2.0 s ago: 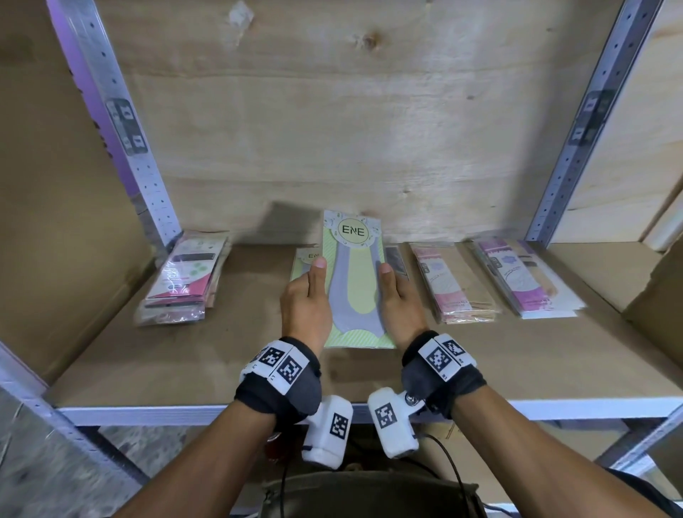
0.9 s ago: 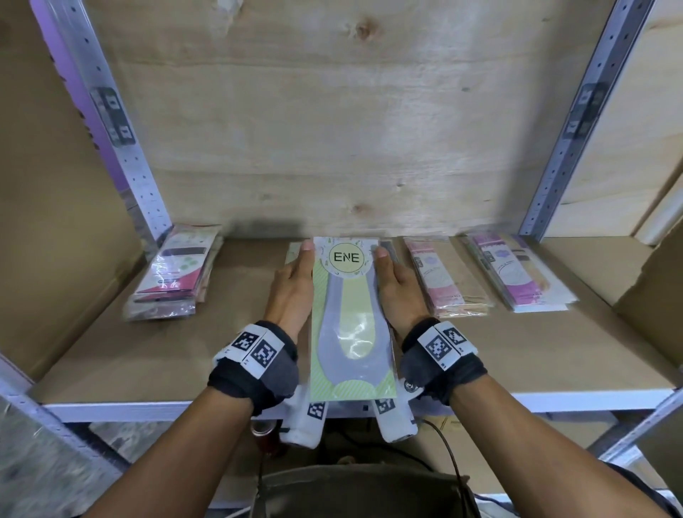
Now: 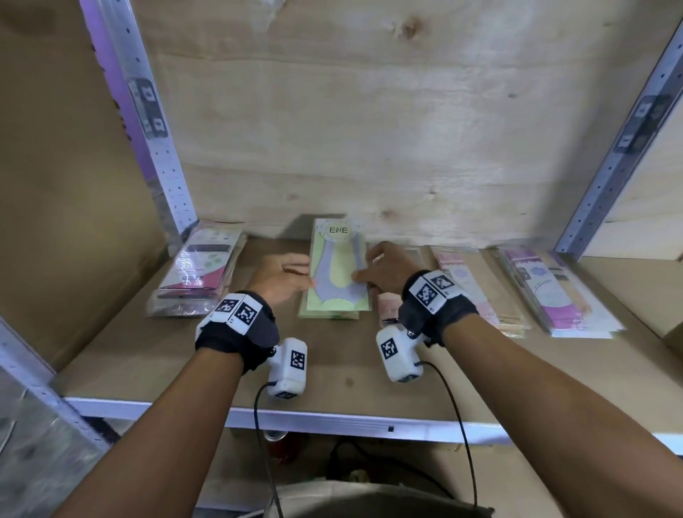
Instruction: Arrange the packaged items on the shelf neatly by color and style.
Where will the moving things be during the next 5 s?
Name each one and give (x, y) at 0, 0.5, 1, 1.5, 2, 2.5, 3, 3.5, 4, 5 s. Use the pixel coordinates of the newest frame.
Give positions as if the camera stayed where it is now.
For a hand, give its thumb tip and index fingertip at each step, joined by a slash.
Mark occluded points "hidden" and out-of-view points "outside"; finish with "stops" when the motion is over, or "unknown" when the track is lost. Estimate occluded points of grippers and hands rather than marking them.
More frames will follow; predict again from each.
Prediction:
green ENE packet with lavender sock: (337, 266) (329, 278) stops
pink ENE packet of black stockings: (202, 257) (202, 257) (202, 257) (202, 257) (201, 260) (281, 243) (371, 302) (397, 323) (397, 316) (394, 318)
left hand: (313, 286)/(310, 263) (310, 296)/(304, 276) (307, 290)/(302, 275) (187, 268)/(191, 260) (157, 294)/(162, 285) (266, 251)/(259, 254) (356, 270)/(347, 253) (335, 259)/(333, 280) (346, 239)/(347, 266) (350, 239)/(354, 263)
right hand: (349, 275)/(364, 262) (345, 287)/(359, 278) (342, 292)/(357, 281) (260, 273)/(263, 273) (219, 282)/(230, 282) (331, 202)/(312, 230) (392, 282)/(385, 283) (410, 281)/(414, 310) (411, 276)/(421, 309) (406, 276)/(422, 310)

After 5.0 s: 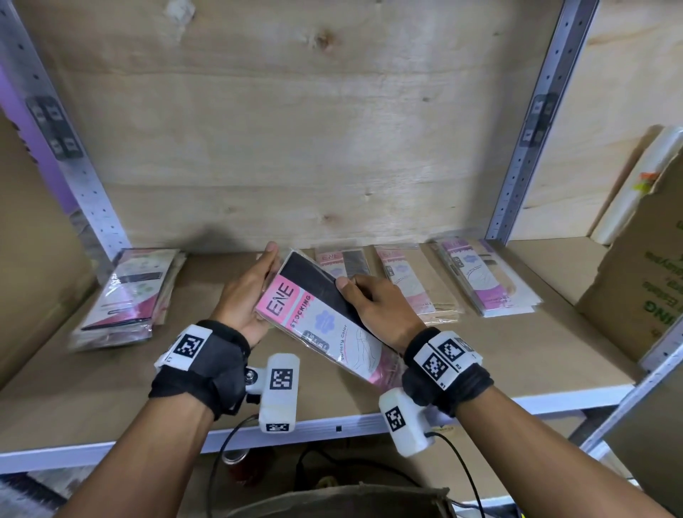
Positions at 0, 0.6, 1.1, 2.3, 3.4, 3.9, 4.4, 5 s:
pink ENE packet of black stockings: (331, 318) (336, 289) (322, 282) (331, 278) (347, 282) (343, 278) stops
pink ENE packet of black stockings: (130, 288) (130, 288) (130, 288) (130, 288) (130, 288) (130, 288) (130, 288) (151, 293)
left hand: (279, 246)/(288, 269) (299, 260)/(325, 277) (285, 263)/(301, 281) (303, 262)/(315, 276) (332, 305)/(327, 289) (274, 274)/(275, 271) (98, 285)/(101, 298) (94, 335)/(99, 298)
right hand: (339, 277)/(357, 307) (360, 279)/(356, 281) (352, 259)/(349, 271) (349, 259)/(355, 272) (369, 298)/(370, 290) (344, 272)/(339, 269) (179, 289)/(186, 293) (156, 294)/(175, 282)

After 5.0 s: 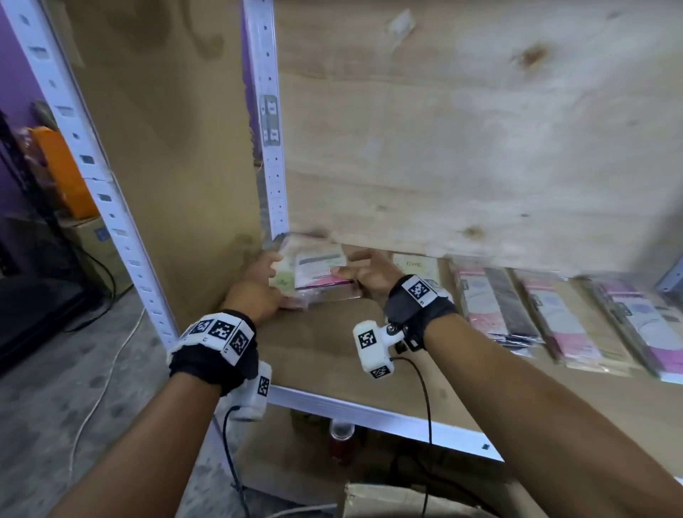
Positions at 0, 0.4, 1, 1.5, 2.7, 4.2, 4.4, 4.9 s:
pink ENE packet of black stockings: (318, 269) (415, 269) (500, 329) (503, 341) (504, 343) (498, 298) (499, 297) (515, 311)
left hand: (280, 295)/(286, 265) (400, 249)/(397, 251) (462, 268)/(449, 262) (446, 258)/(439, 287) (452, 261)/(449, 294) (468, 273)/(478, 287) (473, 271)/(484, 282) (495, 327)/(479, 300)
right hand: (334, 272)/(345, 265) (475, 237)/(465, 257) (532, 305)/(527, 321) (519, 308)/(530, 337) (519, 310)/(529, 340) (534, 282)/(515, 299) (535, 283)/(508, 291) (521, 304)/(522, 313)

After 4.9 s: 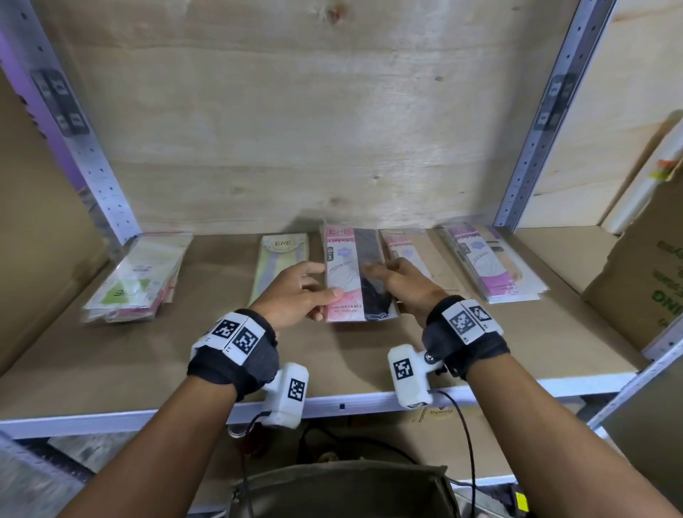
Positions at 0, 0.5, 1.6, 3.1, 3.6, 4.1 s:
pink ENE packet of black stockings: (356, 272) (350, 250) stops
green ENE packet with white sock: (141, 272) (141, 272) (141, 272) (186, 245) (280, 281) (341, 312)
left hand: (339, 292)/(327, 268) (331, 271)/(327, 250) (312, 264)/(305, 252) (168, 272)/(168, 251) (254, 224)/(256, 223) (293, 240)/(297, 244)
right hand: (360, 265)/(368, 273) (366, 258)/(378, 247) (367, 251)/(377, 237) (230, 256)/(226, 247) (314, 226)/(309, 239) (357, 267)/(355, 277)

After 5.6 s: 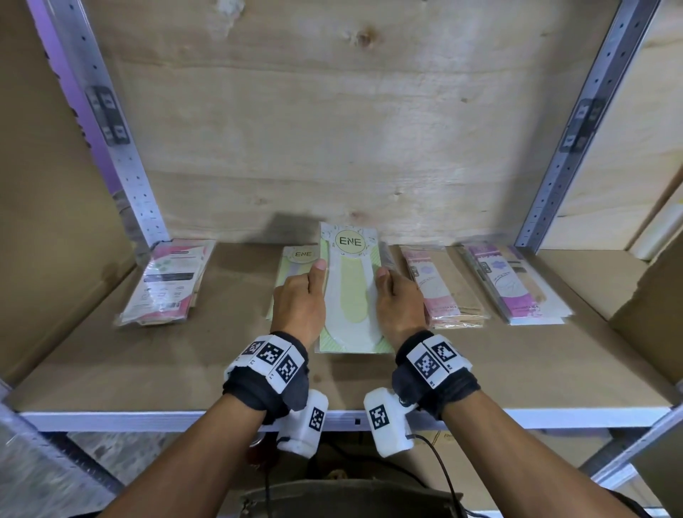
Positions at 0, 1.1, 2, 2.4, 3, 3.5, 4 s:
green ENE packet with white sock: (352, 288) (294, 268) stops
pink ENE packet of beige stockings: (169, 281) (169, 281) (169, 281) (169, 281) (189, 299) (247, 258) (333, 295)
left hand: (319, 257)/(311, 302) (269, 297)/(270, 281) (249, 280)/(248, 276) (131, 275)/(145, 279) (171, 272)/(170, 284) (243, 256)/(248, 258) (317, 278)/(322, 273)
right hand: (384, 267)/(379, 289) (307, 283)/(322, 268) (295, 276)/(303, 272) (187, 292)/(207, 299) (204, 300)/(211, 291) (280, 313)/(280, 279) (364, 272)/(370, 275)

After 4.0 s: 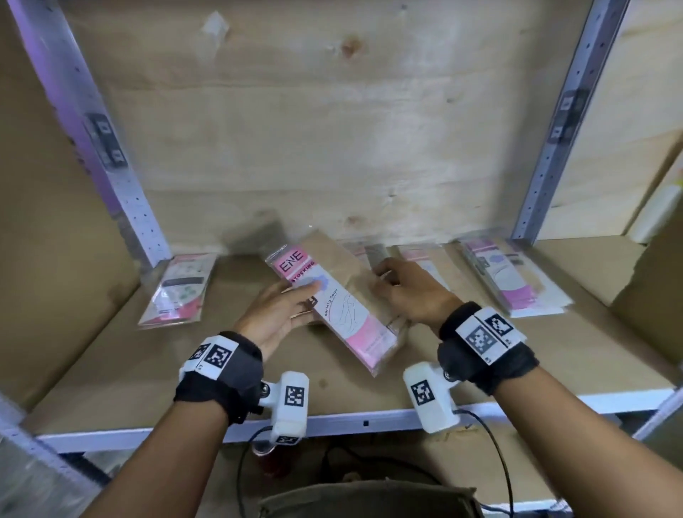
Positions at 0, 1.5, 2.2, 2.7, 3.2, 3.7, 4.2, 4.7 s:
pink ENE packet of beige stockings: (335, 300) (339, 341) (342, 284) (307, 275) (310, 282) (333, 288) (373, 252) (441, 262)
left hand: (318, 285)/(322, 280) (276, 256)/(269, 295) (340, 300)/(344, 297) (312, 286)/(316, 285) (316, 293)/(318, 288) (334, 324)/(337, 313) (374, 294)/(369, 278) (440, 289)/(423, 277)
right hand: (363, 276)/(369, 278) (367, 320)/(361, 316) (367, 286)/(369, 280) (365, 317)/(358, 305) (371, 289)/(356, 297) (359, 307)/(364, 302) (403, 282)/(410, 280) (468, 279)/(477, 275)

